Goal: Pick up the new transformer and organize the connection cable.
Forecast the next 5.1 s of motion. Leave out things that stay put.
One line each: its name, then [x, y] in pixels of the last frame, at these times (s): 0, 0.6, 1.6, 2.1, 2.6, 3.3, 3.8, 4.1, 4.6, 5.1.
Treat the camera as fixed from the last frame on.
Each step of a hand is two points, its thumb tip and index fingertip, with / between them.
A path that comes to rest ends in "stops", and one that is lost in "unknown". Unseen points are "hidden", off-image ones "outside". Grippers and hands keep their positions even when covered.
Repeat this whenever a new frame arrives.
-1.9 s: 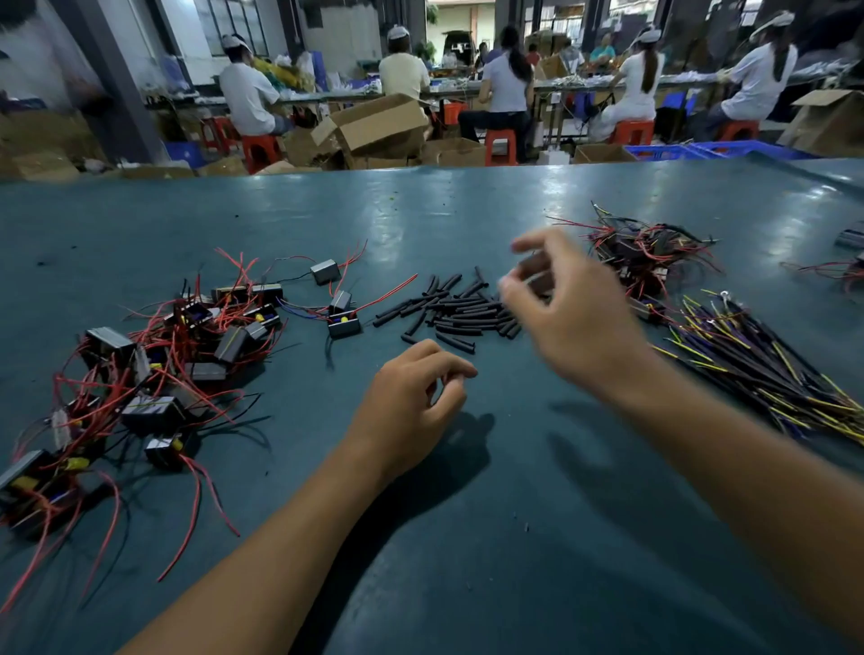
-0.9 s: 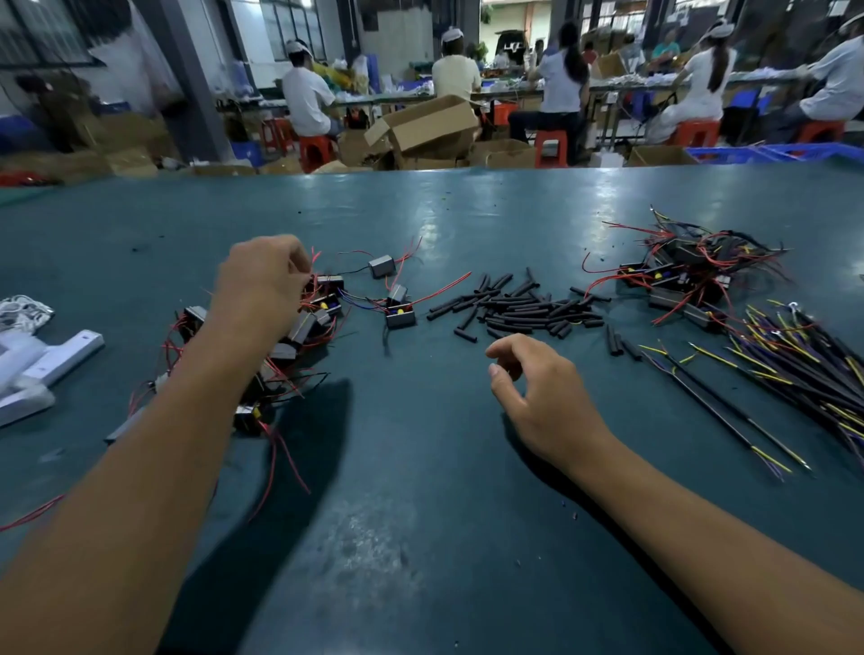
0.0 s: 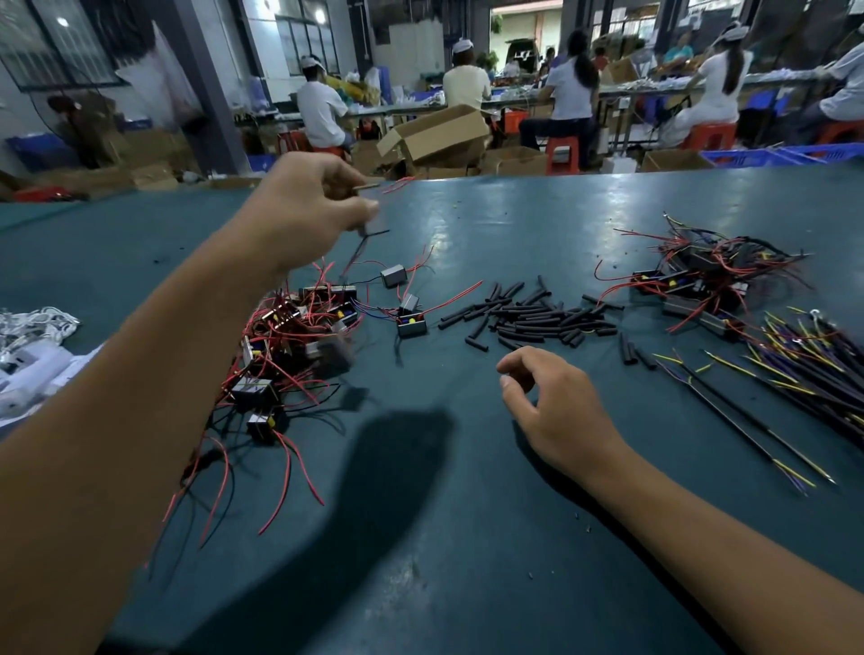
small black transformer with red wires: [362, 196] [459, 303] [464, 401] [464, 425] [476, 423] [477, 417] [470, 426] [472, 424] [488, 417] [497, 413]
small black transformer with red wires: [329, 355] [482, 372] [543, 394] [570, 403] [564, 411] [559, 412] [552, 417] [555, 416] [556, 410] [562, 393]
left hand: [377, 206]/[370, 194] [465, 298]/[451, 284] [460, 411]/[462, 401] [493, 384]/[483, 396] [494, 394]/[490, 391] [493, 374]/[489, 379] [494, 368]/[490, 384] [491, 369]/[490, 378] [494, 358]/[493, 360] [494, 355]/[493, 361]
right hand: [503, 376]/[498, 373] [525, 350]/[535, 348] [546, 395]/[554, 381] [535, 388]/[543, 395] [532, 380]/[536, 386] [534, 373]/[532, 375] [521, 380]/[530, 386] [525, 381]/[515, 375] [529, 372]/[531, 374] [594, 324]/[583, 317]

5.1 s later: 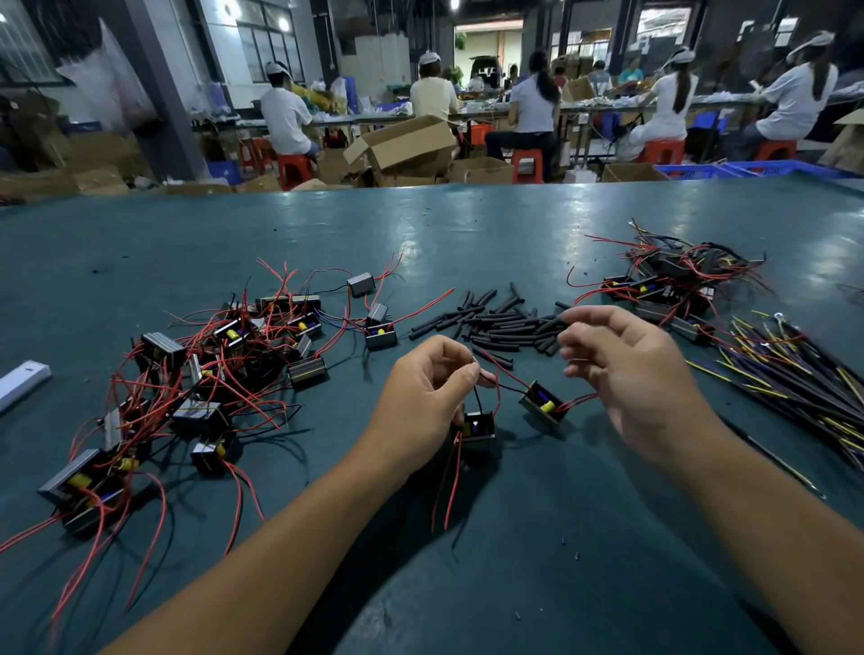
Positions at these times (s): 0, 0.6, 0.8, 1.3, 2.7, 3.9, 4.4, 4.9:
small black transformer with red wires: [477, 428] [478, 425] [471, 424] [475, 428] [492, 449] [494, 454] stops
small black transformer with red wires: [544, 404] [531, 418] [530, 415] [542, 422] [550, 458] [567, 455] [575, 455] [580, 453]
black heat-shrink sleeve: hidden hidden hidden hidden [549, 360] [546, 359] [543, 368] [528, 362]
left hand: [472, 366]/[471, 372] [472, 363]/[470, 368] [472, 362]/[471, 366] [477, 363]/[479, 362] [501, 382]/[506, 382] [510, 402]/[503, 374] [520, 401]/[509, 380] [508, 404]/[501, 378]
right hand: [575, 330]/[564, 323] [495, 347]/[509, 342] [483, 362]/[496, 357] [509, 328]/[516, 332] [540, 355]/[533, 363] [537, 344]/[530, 366] [518, 356]/[552, 389] [518, 368]/[540, 389]

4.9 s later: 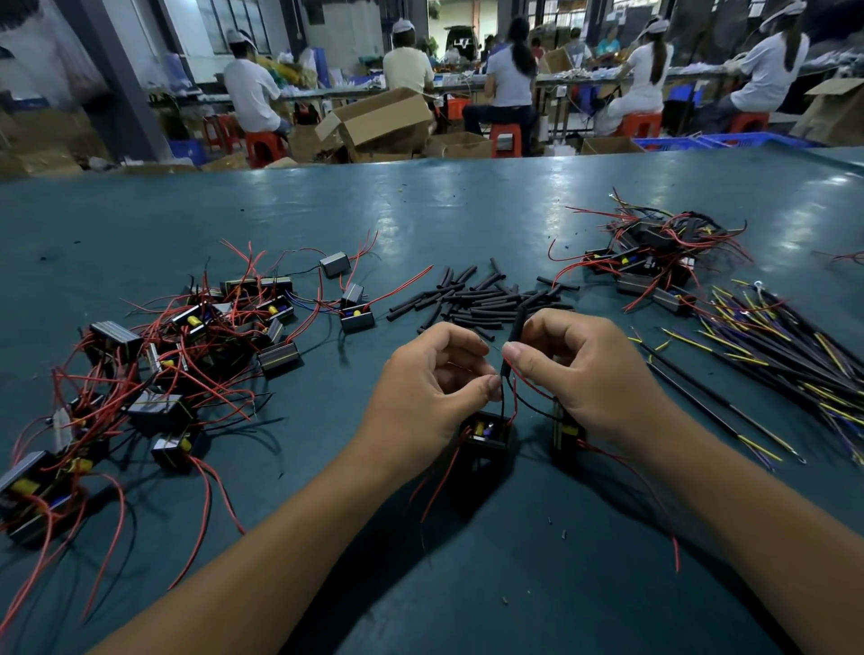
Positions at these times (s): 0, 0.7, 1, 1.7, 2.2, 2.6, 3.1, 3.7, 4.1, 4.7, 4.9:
small black transformer with red wires: [486, 434] [482, 434] [479, 437] [479, 441] [485, 435] [467, 426] [472, 433] [474, 442] [481, 429] [481, 422] [487, 424]
small black transformer with red wires: [570, 432] [577, 432] [578, 431] [565, 415] [543, 419] [513, 427] [535, 451] [541, 457] [544, 461] stops
black heat-shrink sleeve: [514, 339] [515, 350] [511, 352] [489, 358] [477, 351] [473, 346] [498, 352] [503, 358] [509, 359] stops
left hand: [494, 385]/[486, 358] [499, 437]/[493, 407] [492, 381]/[498, 381] [492, 387]/[490, 386] [476, 376]/[474, 374] [470, 370]/[465, 370] [496, 385]/[487, 385] [498, 387]/[486, 388] [510, 426]/[505, 417] [523, 414]/[501, 409] [537, 424]/[499, 408]
right hand: [504, 346]/[527, 367] [506, 363]/[531, 382] [504, 365]/[520, 381] [531, 343]/[533, 354] [520, 446]/[521, 405] [474, 443]/[505, 411] [512, 351]/[501, 356] [503, 355]/[498, 363] [505, 361]/[499, 373] [505, 367]/[504, 380] [507, 370]/[504, 378]

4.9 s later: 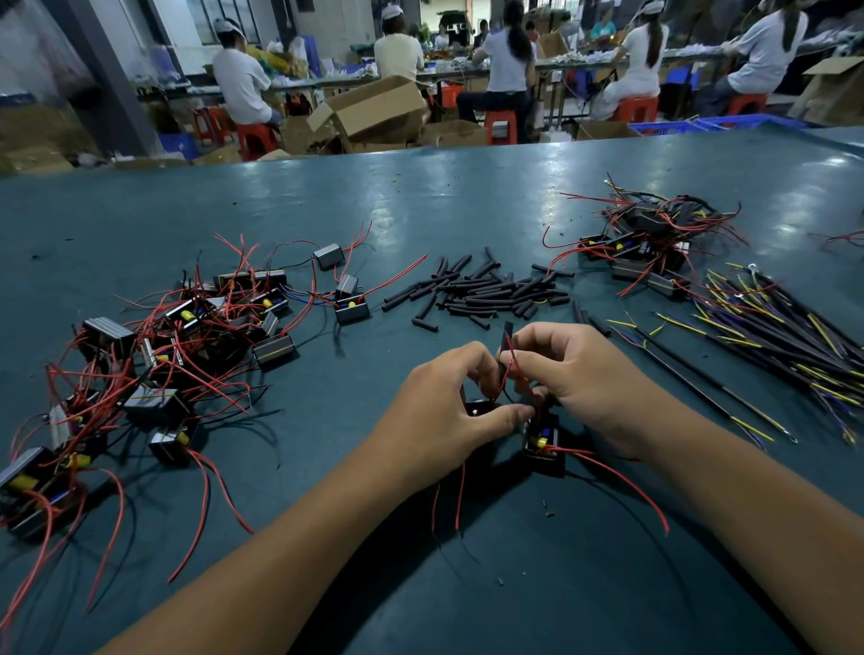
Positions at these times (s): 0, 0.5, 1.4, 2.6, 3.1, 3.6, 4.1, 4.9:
small black transformer with red wires: [481, 409] [488, 414] [508, 420] [517, 411] [522, 411] [519, 408] [523, 411] [521, 419]
black heat-shrink sleeve: [506, 347] [509, 348] [536, 356] [572, 369] [561, 363] [562, 359] [576, 360] [555, 366]
left hand: [530, 409]/[492, 393] [515, 401]/[497, 375] [513, 442]/[506, 402] [536, 429]/[513, 393] [535, 421]/[498, 407] [535, 428]/[535, 360] [531, 424]/[536, 395] [526, 397]/[518, 395]
right hand: [500, 357]/[498, 364] [501, 358]/[502, 363] [528, 360]/[536, 371] [563, 407]/[547, 389] [551, 396]/[550, 399] [539, 393]/[542, 394] [542, 391]/[546, 385] [534, 387]/[543, 395]

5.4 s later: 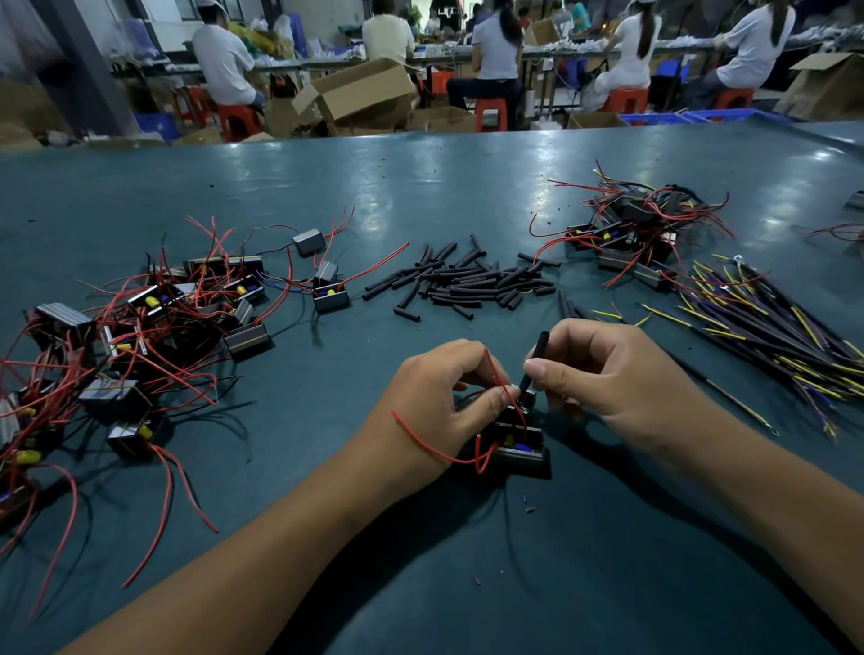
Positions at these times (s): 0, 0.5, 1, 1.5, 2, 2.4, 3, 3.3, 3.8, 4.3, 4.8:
small black transformer with red wires: [499, 413] [492, 404] [490, 395] [484, 390] [488, 398] [483, 396] [511, 415] [514, 424] [506, 429] [511, 435] [514, 436]
small black transformer with red wires: [518, 448] [516, 449] [514, 446] [510, 446] [505, 453] [504, 458] [508, 450] [507, 455] [500, 464] stops
black heat-shrink sleeve: [535, 362] [533, 365] [533, 366] [529, 370] [529, 372] [529, 376] [538, 374] [535, 371] [535, 383] [544, 387] [542, 395]
left hand: [513, 387]/[502, 388] [524, 388]/[519, 384] [539, 379]/[525, 378] [544, 383]/[525, 381] [542, 374]/[526, 376] [537, 382]/[526, 387] [511, 389]/[525, 355] [551, 383]/[523, 382] [536, 388]/[539, 383] [548, 392]/[547, 374] [539, 363]/[539, 378]
right hand: [527, 366]/[535, 375] [527, 370]/[525, 366] [552, 336]/[558, 348] [540, 344]/[549, 354] [547, 343]/[553, 351] [543, 350]/[551, 361] [555, 341]/[565, 354] [543, 344]/[552, 357] [558, 333]/[551, 335] [555, 346]/[553, 348] [562, 354]/[559, 356]

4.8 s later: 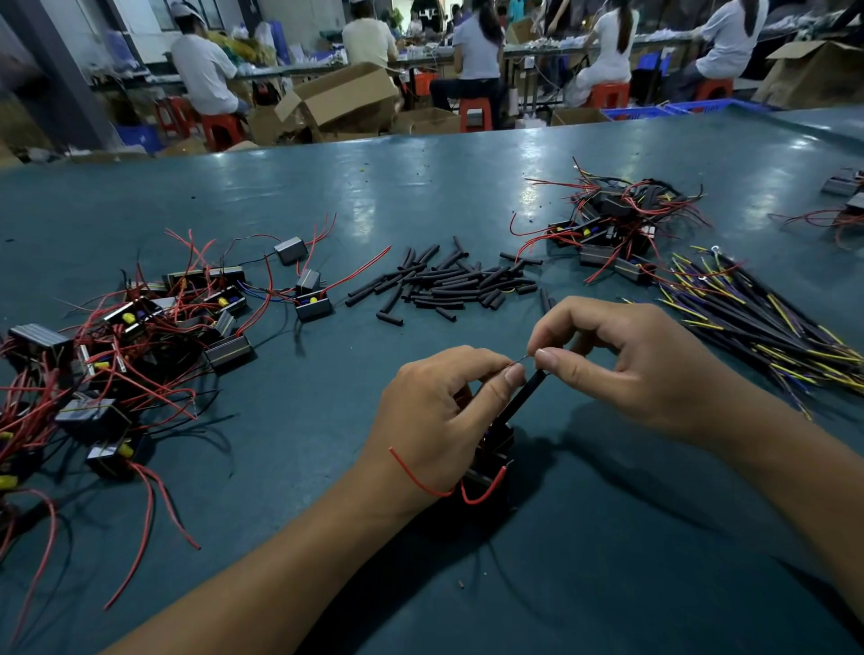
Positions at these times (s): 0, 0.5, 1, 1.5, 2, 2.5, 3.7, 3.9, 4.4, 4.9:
black heat-shrink sleeve: hidden hidden hidden hidden hidden hidden [557, 272] [561, 272] [544, 286] [536, 313]
left hand: [516, 365]/[518, 379] [520, 363]/[519, 367] [508, 360]/[516, 378] [508, 364]/[515, 386] [509, 360]/[515, 382] [502, 365]/[507, 387] [508, 358]/[510, 360] [508, 357]/[512, 359] [508, 358]/[517, 358] [506, 379]/[496, 374]
right hand: [538, 356]/[534, 358] [542, 358]/[528, 338] [542, 360]/[544, 356] [544, 356]/[549, 359] [537, 362]/[535, 360] [510, 262]/[509, 269] [558, 277]/[546, 273] [559, 273]/[545, 266] [546, 290]/[536, 282] [534, 318]/[527, 308]

